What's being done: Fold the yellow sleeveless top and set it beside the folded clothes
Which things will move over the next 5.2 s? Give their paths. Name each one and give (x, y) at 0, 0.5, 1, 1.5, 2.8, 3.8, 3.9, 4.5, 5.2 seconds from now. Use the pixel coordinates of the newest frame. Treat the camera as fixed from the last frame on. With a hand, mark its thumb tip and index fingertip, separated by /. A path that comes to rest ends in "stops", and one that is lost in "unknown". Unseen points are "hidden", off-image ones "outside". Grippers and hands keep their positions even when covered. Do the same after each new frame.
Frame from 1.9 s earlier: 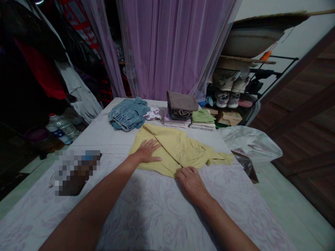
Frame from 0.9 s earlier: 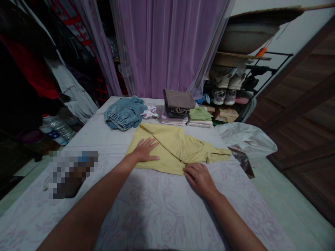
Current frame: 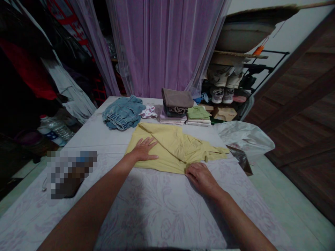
right hand: (187, 172)/(186, 175) (175, 167)/(172, 168) (161, 166)/(157, 159) (160, 167)/(156, 159) (158, 170)/(156, 157) (177, 149)/(177, 141) (178, 143)/(184, 136) (158, 165)/(150, 163) (166, 151)/(164, 149)

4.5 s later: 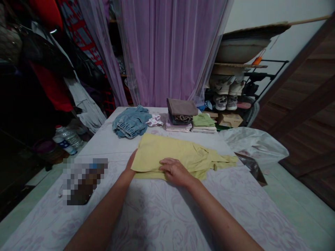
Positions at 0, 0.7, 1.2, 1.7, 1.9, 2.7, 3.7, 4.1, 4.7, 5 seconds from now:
yellow sleeveless top: (177, 153) (174, 154) (176, 157) (177, 157) (177, 157) (173, 159) (177, 156) stops
left hand: (146, 152)/(147, 149) (141, 159)/(139, 150) (138, 162)/(137, 155) (140, 164)/(136, 154) (141, 163)/(139, 154) (149, 135)/(148, 132) (161, 145)/(161, 138) (156, 147)/(156, 141) (145, 154)/(145, 148) (142, 164)/(138, 148)
right hand: (167, 172)/(158, 171) (174, 159)/(171, 157) (190, 173)/(188, 174) (191, 176)/(189, 175) (191, 175)/(189, 174) (169, 151)/(169, 145) (172, 131)/(168, 130) (172, 138)/(167, 135) (167, 175)/(158, 170) (185, 176)/(179, 169)

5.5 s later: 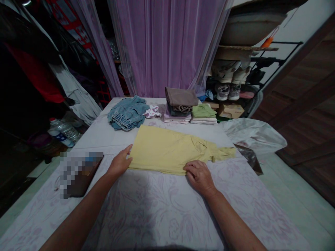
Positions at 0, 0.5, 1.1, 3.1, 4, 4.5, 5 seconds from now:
yellow sleeveless top: (174, 149) (174, 149) (172, 149) (162, 148) (161, 149) (159, 149) (156, 150)
left hand: (132, 158)/(132, 145) (141, 157)/(143, 151) (154, 165)/(156, 154) (184, 144)/(184, 139) (165, 144)/(165, 141) (145, 144)/(144, 136) (174, 149)/(171, 140)
right hand: (189, 170)/(184, 170) (186, 172)/(180, 170) (182, 179)/(180, 165) (189, 132)/(189, 130) (180, 145)/(178, 139) (169, 157)/(172, 147) (175, 145)/(174, 138)

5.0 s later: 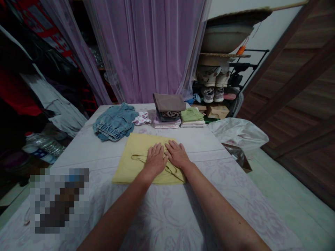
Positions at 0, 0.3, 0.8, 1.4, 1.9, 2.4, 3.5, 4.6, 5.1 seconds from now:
yellow sleeveless top: (148, 159) (148, 158) (150, 158) (150, 158) (150, 158) (154, 159) (159, 157) stops
left hand: (166, 157)/(163, 147) (165, 163)/(160, 150) (164, 161)/(160, 149) (181, 186)/(180, 168) (181, 182)/(182, 170) (136, 157)/(133, 150) (150, 166)/(148, 150) (165, 162)/(166, 152) (133, 185)/(146, 178)
right hand: (167, 152)/(165, 145) (167, 152)/(166, 145) (177, 147)/(178, 153) (175, 140)/(172, 140) (172, 137)/(170, 137) (175, 154)/(180, 144) (177, 161)/(175, 157) (175, 168)/(174, 157) (185, 177)/(175, 167)

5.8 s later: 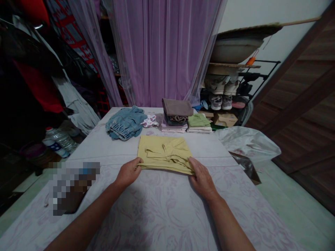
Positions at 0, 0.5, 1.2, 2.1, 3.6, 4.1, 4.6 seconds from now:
yellow sleeveless top: (165, 155) (165, 158) (166, 164) (163, 154) (159, 163) (158, 163) (161, 164)
left hand: (138, 167)/(143, 167) (138, 179)/(145, 171) (136, 174)/(135, 172) (148, 148)/(143, 141) (144, 145)/(141, 144) (138, 159)/(138, 160) (150, 157)/(153, 151)
right hand: (194, 175)/(188, 158) (190, 164)/(181, 157) (195, 178)/(189, 175) (187, 152)/(186, 152) (182, 163)/(182, 170) (160, 169)/(158, 160) (158, 172)/(155, 163)

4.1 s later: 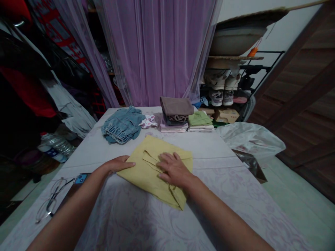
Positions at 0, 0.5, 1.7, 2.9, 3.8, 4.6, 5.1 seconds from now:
yellow sleeveless top: (159, 168) (162, 169) (175, 170) (172, 176) (178, 162) (176, 164) (177, 165)
left hand: (137, 165)/(137, 165) (149, 164)/(152, 155) (191, 192)/(189, 180) (190, 200)/(191, 180) (162, 162)/(154, 153) (162, 156)/(161, 148) (168, 160)/(163, 151)
right hand: (161, 174)/(159, 165) (159, 177)/(155, 167) (189, 152)/(195, 141) (169, 144)/(168, 140) (197, 151)/(199, 150) (191, 153)/(191, 143) (183, 162)/(185, 153)

